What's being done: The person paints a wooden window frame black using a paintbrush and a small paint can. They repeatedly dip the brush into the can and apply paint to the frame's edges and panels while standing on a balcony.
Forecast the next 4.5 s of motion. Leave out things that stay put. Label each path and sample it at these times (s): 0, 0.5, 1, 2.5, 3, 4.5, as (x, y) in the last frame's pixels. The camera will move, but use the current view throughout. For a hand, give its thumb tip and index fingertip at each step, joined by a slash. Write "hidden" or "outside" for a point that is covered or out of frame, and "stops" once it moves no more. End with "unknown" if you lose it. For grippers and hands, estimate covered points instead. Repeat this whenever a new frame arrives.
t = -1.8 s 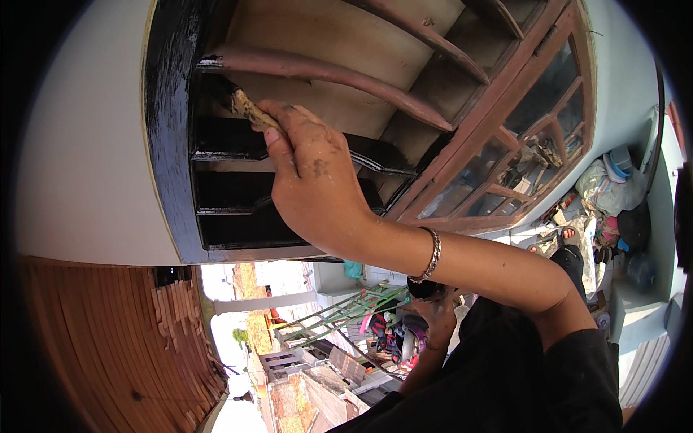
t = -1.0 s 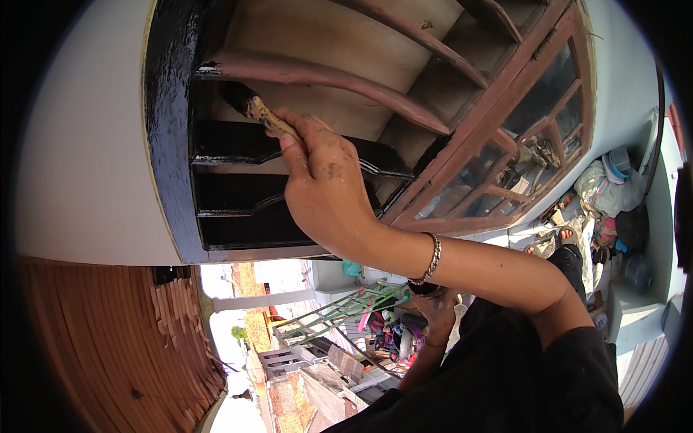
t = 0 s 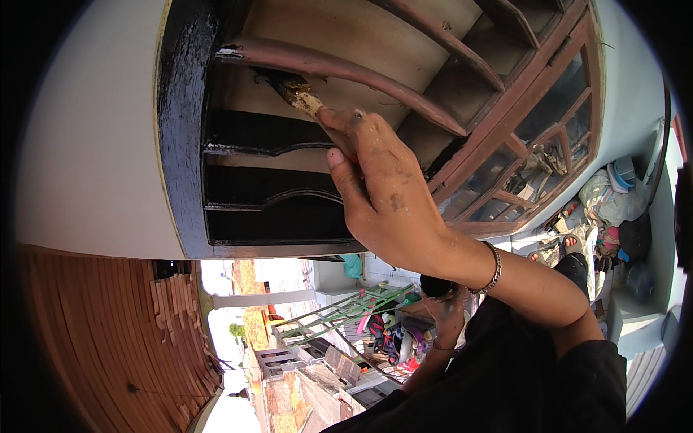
wooden paintbrush with red-tipped handle: (315, 108) (269, 99) (266, 117) (285, 70) (280, 79) (279, 106)
right hand: (335, 151)/(330, 121) (272, 112)/(271, 92) (276, 139)/(273, 108) (308, 105)/(299, 89) (302, 114)/(286, 85) (287, 116)/(280, 100)

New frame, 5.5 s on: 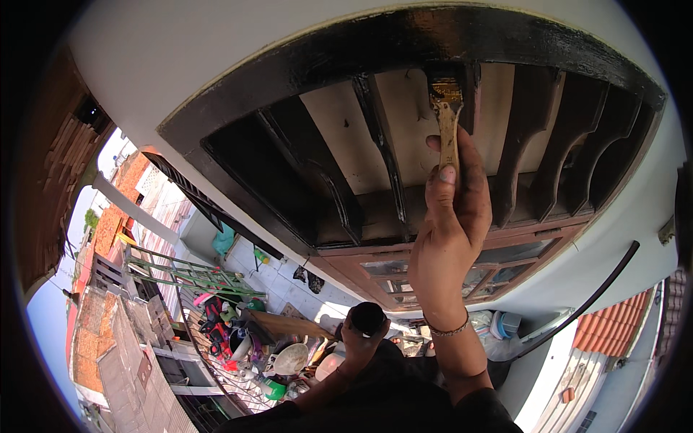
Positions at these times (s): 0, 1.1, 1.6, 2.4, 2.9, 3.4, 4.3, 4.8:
wooden paintbrush with red-tipped handle: (447, 130) (507, 352) hidden hidden (521, 340) (498, 326) (515, 298) (491, 313)
small can of black paint: (366, 319) (419, 347) (393, 348) (400, 354) (442, 329) (417, 299) (441, 291) (447, 299)
left hand: (389, 323)/(374, 314) (429, 356)/(424, 337) (401, 354)/(397, 343) (406, 363)/(404, 349) (443, 347)/(444, 315) (428, 312)/(412, 279) (447, 304)/(435, 273) (452, 308)/(447, 278)
right hand: (443, 167)/(458, 130) (505, 358)/(507, 354) (462, 325)/(466, 327) (461, 340)/(463, 343) (513, 353)/(519, 344) (514, 339)/(507, 324) (529, 314)/(536, 303) (500, 319)/(508, 307)

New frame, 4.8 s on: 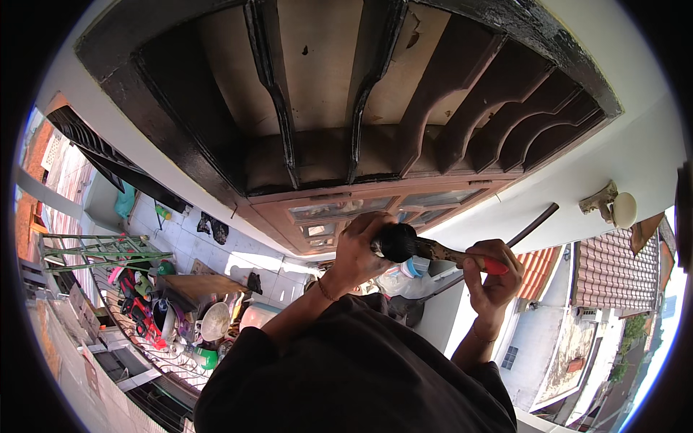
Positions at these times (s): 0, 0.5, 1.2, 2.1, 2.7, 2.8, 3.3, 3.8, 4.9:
wooden paintbrush with red-tipped handle: (452, 255) (428, 251) (451, 246) (425, 255) (456, 249) (457, 249) (462, 251) (447, 267) (461, 246)
small can of black paint: (394, 242) (393, 254) (398, 248) (394, 255) (400, 251) (402, 251) (403, 239) (402, 234) (391, 222)
left hand: (399, 251)/(395, 221) (400, 259)/(396, 230) (405, 259)/(395, 227) (399, 256)/(391, 228) (401, 260)/(395, 228) (402, 261)/(395, 227) (403, 256)/(395, 217) (403, 253)/(394, 215) (406, 238)/(391, 201)
right hand: (461, 261)/(468, 250) (419, 250)/(432, 242) (472, 238)/(473, 238) (409, 256)/(422, 244) (486, 240)/(480, 242) (488, 243)/(482, 244) (458, 259)/(470, 262) (444, 273)/(459, 272) (467, 254)/(477, 248)

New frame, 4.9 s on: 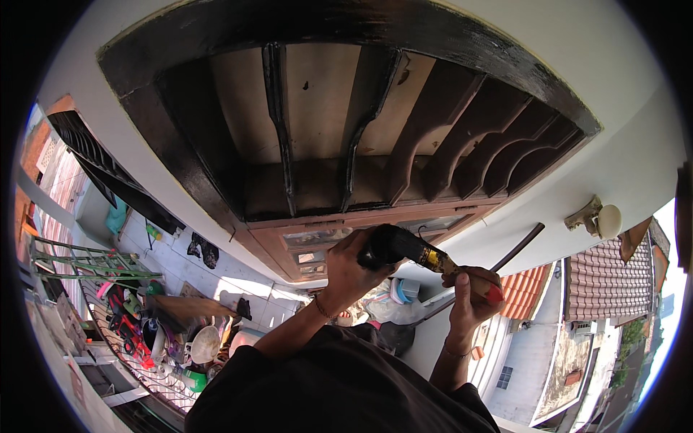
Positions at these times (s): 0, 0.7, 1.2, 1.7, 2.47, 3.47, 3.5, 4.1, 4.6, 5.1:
wooden paintbrush with red-tipped handle: (448, 267) (466, 242) (442, 123) (449, 120) (445, 137) (411, 165) (408, 173) (421, 147) (423, 124) (438, 137)
small can of black paint: (382, 247) (389, 233) (363, 263) (365, 283) (368, 294) (372, 303) stops
left hand: (396, 262)/(381, 228) (404, 243)/(384, 220) (380, 275)/(362, 251) (376, 299)/(363, 269) (374, 312)/(368, 277) (378, 321)/(373, 288) stops
right hand: (454, 274)/(464, 268) (465, 256)/(488, 257) (431, 118)/(444, 118) (439, 118)/(447, 127) (445, 159)/(438, 145) (420, 175)/(409, 158) (417, 183)/(405, 167) (427, 168)/(414, 147) (424, 143)/(419, 130) (432, 141)/(434, 127)

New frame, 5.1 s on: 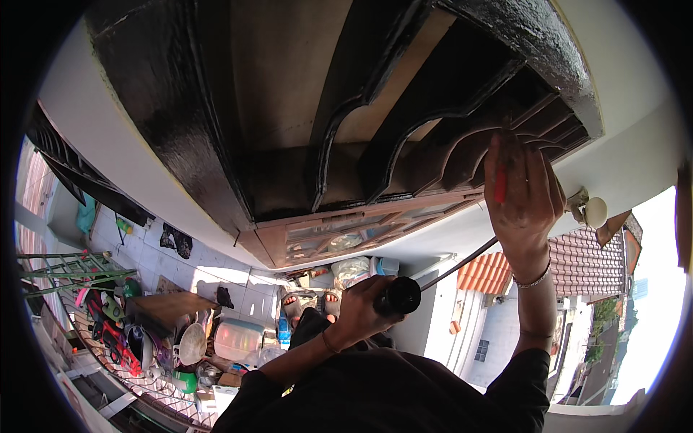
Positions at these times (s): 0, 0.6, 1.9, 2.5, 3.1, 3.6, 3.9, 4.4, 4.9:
wooden paintbrush with red-tipped handle: (504, 143) (538, 148) (495, 166) (507, 156) (496, 156) (498, 123) (507, 122) (519, 131) (453, 173)
right hand: (495, 144)/(503, 133) (533, 150)/(542, 147) (493, 187)/(491, 173) (501, 164)/(500, 142) (499, 163)/(497, 151) (495, 123)/(487, 104) (510, 121)/(501, 103) (520, 129)/(514, 114) (442, 162)/(446, 158)

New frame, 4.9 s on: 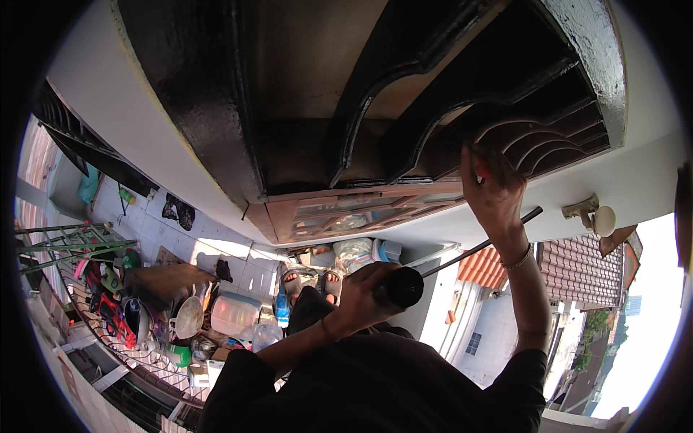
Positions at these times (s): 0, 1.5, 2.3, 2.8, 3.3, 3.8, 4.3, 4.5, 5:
wooden paintbrush with red-tipped handle: (476, 160) (494, 163) (496, 147) (449, 166) (457, 171) (451, 166) (439, 184) (434, 174) (441, 175)
right hand: (466, 149)/(470, 145) (492, 170)/(489, 157) (490, 136)/(492, 126) (441, 158)/(443, 152) (453, 158)/(459, 157) (444, 159)/(448, 152) (433, 177)/(438, 169) (431, 169)/(433, 161) (435, 169)/(435, 162)

